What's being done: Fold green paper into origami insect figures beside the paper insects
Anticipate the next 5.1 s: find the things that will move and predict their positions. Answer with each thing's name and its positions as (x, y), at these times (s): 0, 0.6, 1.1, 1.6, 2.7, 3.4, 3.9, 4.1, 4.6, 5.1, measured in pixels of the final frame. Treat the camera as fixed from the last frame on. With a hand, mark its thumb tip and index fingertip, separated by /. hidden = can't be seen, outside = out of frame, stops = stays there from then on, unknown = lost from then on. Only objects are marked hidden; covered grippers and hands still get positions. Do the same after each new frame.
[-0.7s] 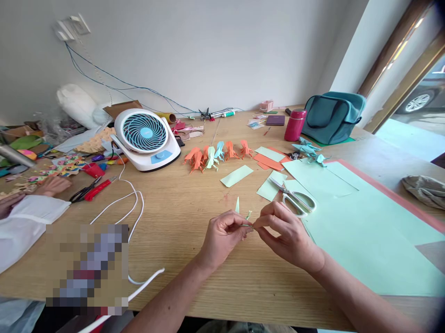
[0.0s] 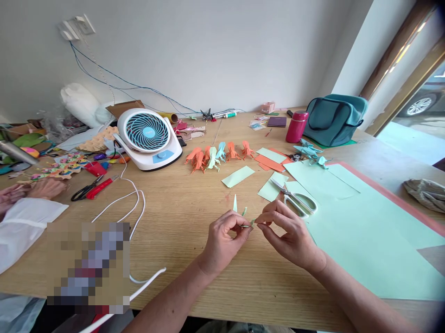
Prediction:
light green origami insect: (248, 224) (249, 223) (251, 221) (249, 216) (252, 222) (252, 219) (250, 220) (252, 222) (254, 230) (256, 232)
left hand: (249, 226)/(250, 231) (246, 227)/(250, 232) (252, 227)/(251, 233) (245, 216)/(245, 210) (244, 223)/(249, 216) (248, 222)/(252, 221) (247, 222)/(249, 221) (243, 219)/(246, 215) (244, 222)/(248, 220) (246, 222)/(250, 221)
right hand: (263, 224)/(257, 227) (258, 227)/(255, 229) (264, 220)/(257, 213) (262, 218)/(257, 213) (261, 215)/(264, 220) (259, 219)/(256, 223) (256, 220)/(255, 223) (257, 218)/(258, 225) (253, 222)/(253, 227) (256, 220)/(249, 229)

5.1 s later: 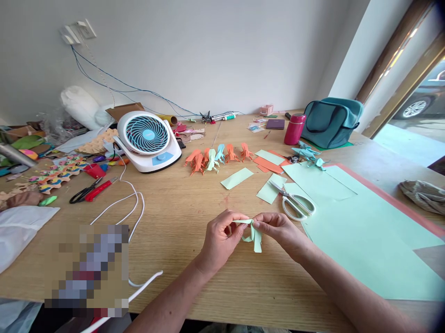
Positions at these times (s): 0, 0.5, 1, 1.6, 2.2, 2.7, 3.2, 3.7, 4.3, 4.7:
light green origami insect: (254, 233) (253, 233) (256, 234) (256, 235) (254, 236) (257, 241) stops
left hand: (245, 224)/(248, 222) (241, 224)/(248, 223) (245, 225)/(248, 222) (246, 226)/(248, 223) (241, 225)/(249, 226) (240, 229)/(248, 233) (242, 232)/(249, 236) (244, 230)/(249, 234) stops
right hand: (254, 222)/(248, 231) (251, 223)/(250, 232) (254, 222)/(252, 237) (254, 222)/(254, 237) (251, 224)/(251, 236) (252, 228)/(258, 245) stops

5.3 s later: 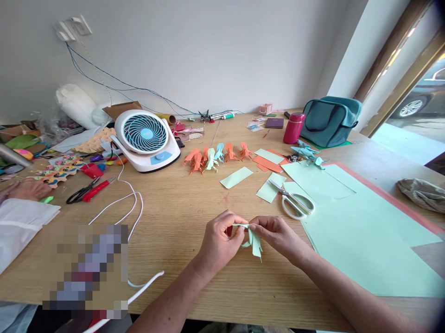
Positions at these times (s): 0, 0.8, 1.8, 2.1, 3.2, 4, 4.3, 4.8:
left hand: (239, 227)/(247, 228) (238, 225)/(245, 226) (242, 225)/(245, 228) (243, 224)/(246, 227) (242, 227)/(248, 230) (241, 229)/(249, 231) (242, 227)/(247, 228) (248, 226)/(246, 231)

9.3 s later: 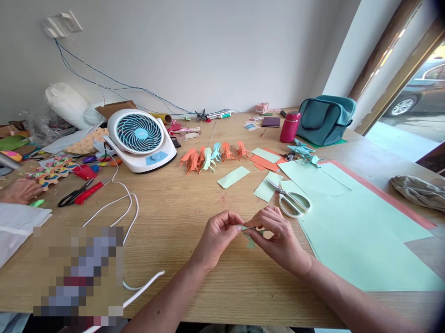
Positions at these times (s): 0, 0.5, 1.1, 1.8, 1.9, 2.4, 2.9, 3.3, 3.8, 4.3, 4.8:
light green origami insect: (248, 234) (249, 237) (252, 241) (253, 240) (253, 240) (255, 239) stops
right hand: (246, 229)/(247, 232) (246, 231)/(247, 233) (247, 234)/(247, 236) (249, 231)/(248, 236) (249, 230)/(249, 236) (248, 229)/(249, 231) (249, 230)/(249, 230) (249, 226)/(249, 229) (250, 223)/(249, 228) stops

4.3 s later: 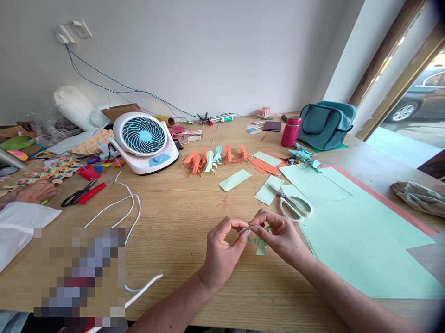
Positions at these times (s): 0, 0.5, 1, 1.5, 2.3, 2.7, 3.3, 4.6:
left hand: (247, 230)/(249, 231) (247, 229)/(247, 229) (246, 232)/(248, 231) (244, 231)/(248, 233) (247, 231)/(246, 241) (244, 232)/(245, 241) (244, 233)/(244, 244) (247, 234)/(250, 231)

